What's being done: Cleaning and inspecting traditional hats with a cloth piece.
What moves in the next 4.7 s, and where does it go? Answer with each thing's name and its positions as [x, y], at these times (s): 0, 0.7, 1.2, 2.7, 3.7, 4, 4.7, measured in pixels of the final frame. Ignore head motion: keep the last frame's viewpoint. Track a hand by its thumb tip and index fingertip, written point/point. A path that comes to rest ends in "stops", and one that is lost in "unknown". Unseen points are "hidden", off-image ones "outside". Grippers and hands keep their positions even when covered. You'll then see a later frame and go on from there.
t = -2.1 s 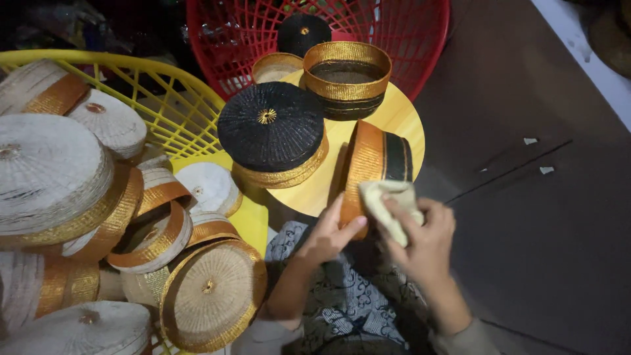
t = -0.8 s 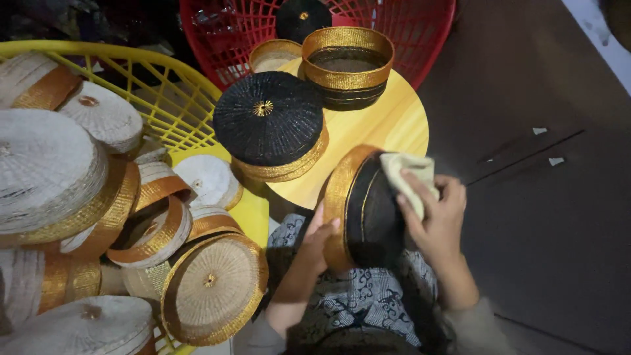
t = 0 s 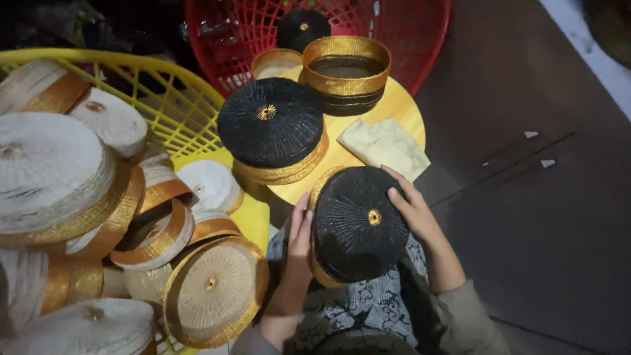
black and gold woven hat: [359, 225] [357, 203] [359, 206] [371, 204] [366, 202] stops
left hand: [309, 214]/[311, 195] [347, 226]/[345, 202] [307, 191]/[316, 183] [336, 227]/[351, 188] [338, 219]/[353, 190] [342, 218]/[359, 190] [326, 216]/[337, 183]
right hand: [389, 191]/[382, 171] [403, 186]/[398, 169] [367, 258]/[381, 187] [407, 219]/[389, 176] [410, 216]/[395, 175] [398, 213]/[395, 172] [399, 223]/[392, 176]

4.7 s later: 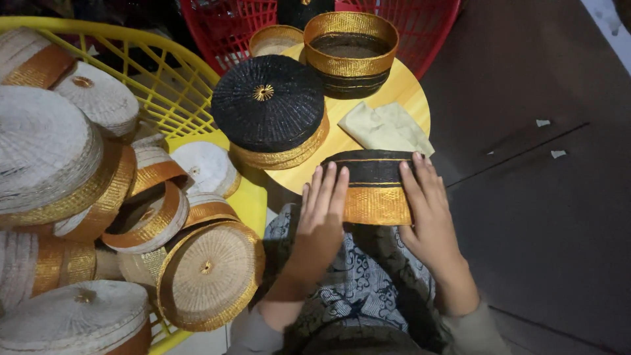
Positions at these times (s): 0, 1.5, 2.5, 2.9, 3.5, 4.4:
black and gold woven hat: [373, 187] [373, 185] [375, 186] [369, 187] [367, 180] [357, 172]
left hand: [331, 204]/[343, 170] [331, 207]/[342, 167] [325, 210]/[340, 168] [345, 208]/[367, 178] [341, 208]/[368, 193] [341, 201]/[361, 172]
right hand: [407, 212]/[402, 163] [420, 204]/[406, 154] [419, 203]/[411, 152] [410, 209]/[389, 163] [407, 204]/[378, 179] [381, 206]/[366, 168]

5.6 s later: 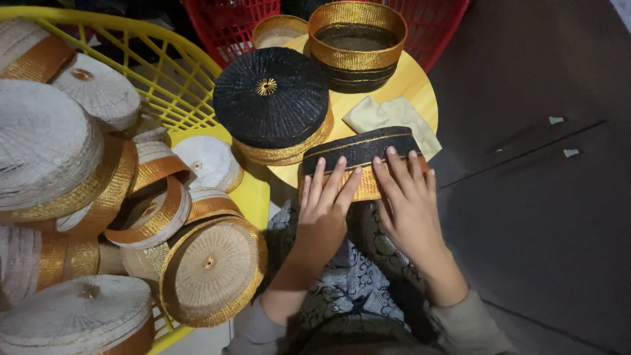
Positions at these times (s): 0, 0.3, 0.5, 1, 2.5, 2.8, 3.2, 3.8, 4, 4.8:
black and gold woven hat: [363, 166] [363, 167] [363, 169] [370, 170] [375, 171] [374, 172] [371, 176] [360, 182] stops
left hand: [341, 198]/[359, 170] [345, 198]/[362, 171] [344, 202]/[362, 173] [349, 205]/[366, 176] [344, 204]/[360, 173] [345, 204]/[362, 173] [331, 200]/[343, 167] [348, 199]/[355, 167] [346, 201]/[358, 169] [354, 205]/[370, 172]

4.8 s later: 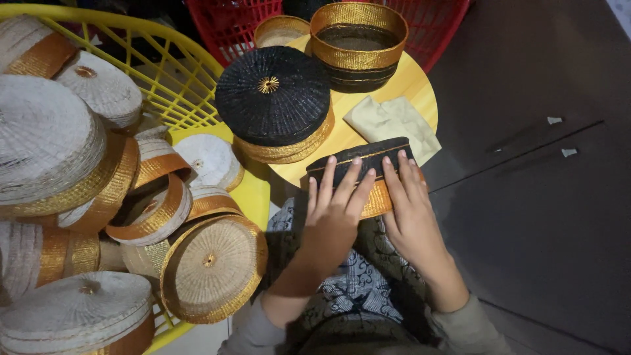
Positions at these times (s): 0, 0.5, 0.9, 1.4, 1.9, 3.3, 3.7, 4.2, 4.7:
black and gold woven hat: [365, 179] [364, 179] [371, 181] [363, 187] [373, 184] [381, 185] [391, 187] [412, 160] [336, 90]
left hand: [355, 203]/[372, 170] [350, 199]/[369, 164] [345, 206]/[363, 171] [350, 202]/[361, 168] [344, 195]/[357, 164] [320, 218]/[314, 162] [331, 219]/[325, 158] [378, 224]/[342, 145] [318, 158]/[257, 95]
right hand: [390, 209]/[387, 161] [388, 205]/[386, 160] [387, 207]/[373, 157] [396, 207]/[381, 158] [421, 200]/[416, 152] [412, 213]/[437, 152] [454, 196]/[459, 152] [449, 181]/[487, 129] [373, 135]/[404, 68]

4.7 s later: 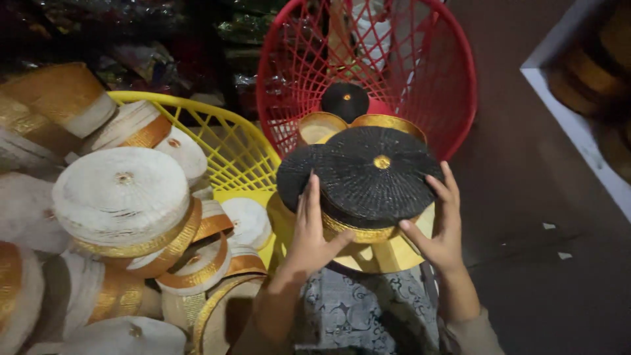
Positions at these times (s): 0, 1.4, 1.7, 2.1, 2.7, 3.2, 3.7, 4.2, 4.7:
black and gold woven hat: [377, 183] [326, 159] [326, 160] [330, 163] [337, 171] [338, 175] stops
left hand: [355, 233]/[313, 178] [308, 187]/[276, 158] [307, 188]/[275, 160] [279, 166]/[281, 157] [283, 169]/[289, 156] [285, 177]/[289, 164] [281, 178]/[285, 171] [288, 172]/[292, 158] [293, 176]/[290, 159]
right hand: [402, 221]/[430, 176] [345, 203]/[361, 166] [346, 203]/[362, 167] [383, 175]/[382, 156] [374, 205]/[391, 169] [371, 216]/[380, 181] [381, 201]/[389, 175] [381, 181]/[386, 165] [381, 185]/[387, 167]

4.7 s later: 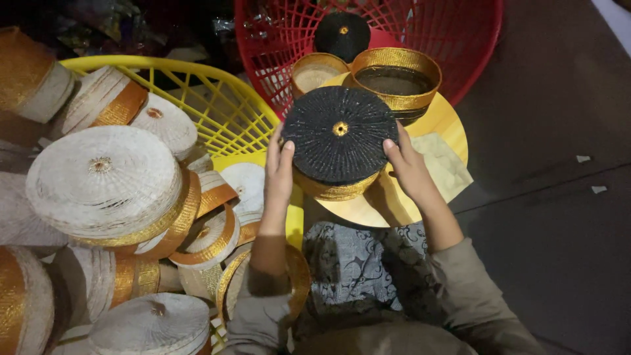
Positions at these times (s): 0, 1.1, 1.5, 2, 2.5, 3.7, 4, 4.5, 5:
black and gold woven hat: [339, 142] [352, 144] stops
pale yellow cloth: [441, 168] [441, 168] [441, 168] [441, 168] [441, 168] [436, 251] [449, 290] [455, 263] [439, 278]
black and gold woven hat: [395, 83] [395, 83] [397, 101] [440, 105] [446, 211] [395, 277] [406, 286] [410, 294] [406, 283]
left hand: [289, 144]/[284, 125] [422, 147]/[420, 119] [410, 138]/[406, 116] [429, 147]/[434, 137] [412, 216]/[412, 201] [410, 264]/[399, 226] [416, 273]/[407, 234] [429, 292]/[423, 249] [413, 280]/[409, 236]
right hand: [388, 143]/[393, 121] [422, 137]/[428, 110] [413, 140]/[416, 124] [460, 140]/[462, 124] [473, 183]/[458, 168] [423, 271]/[436, 240] [430, 302]/[444, 279] [447, 269]/[453, 247] [426, 299]/[423, 276]

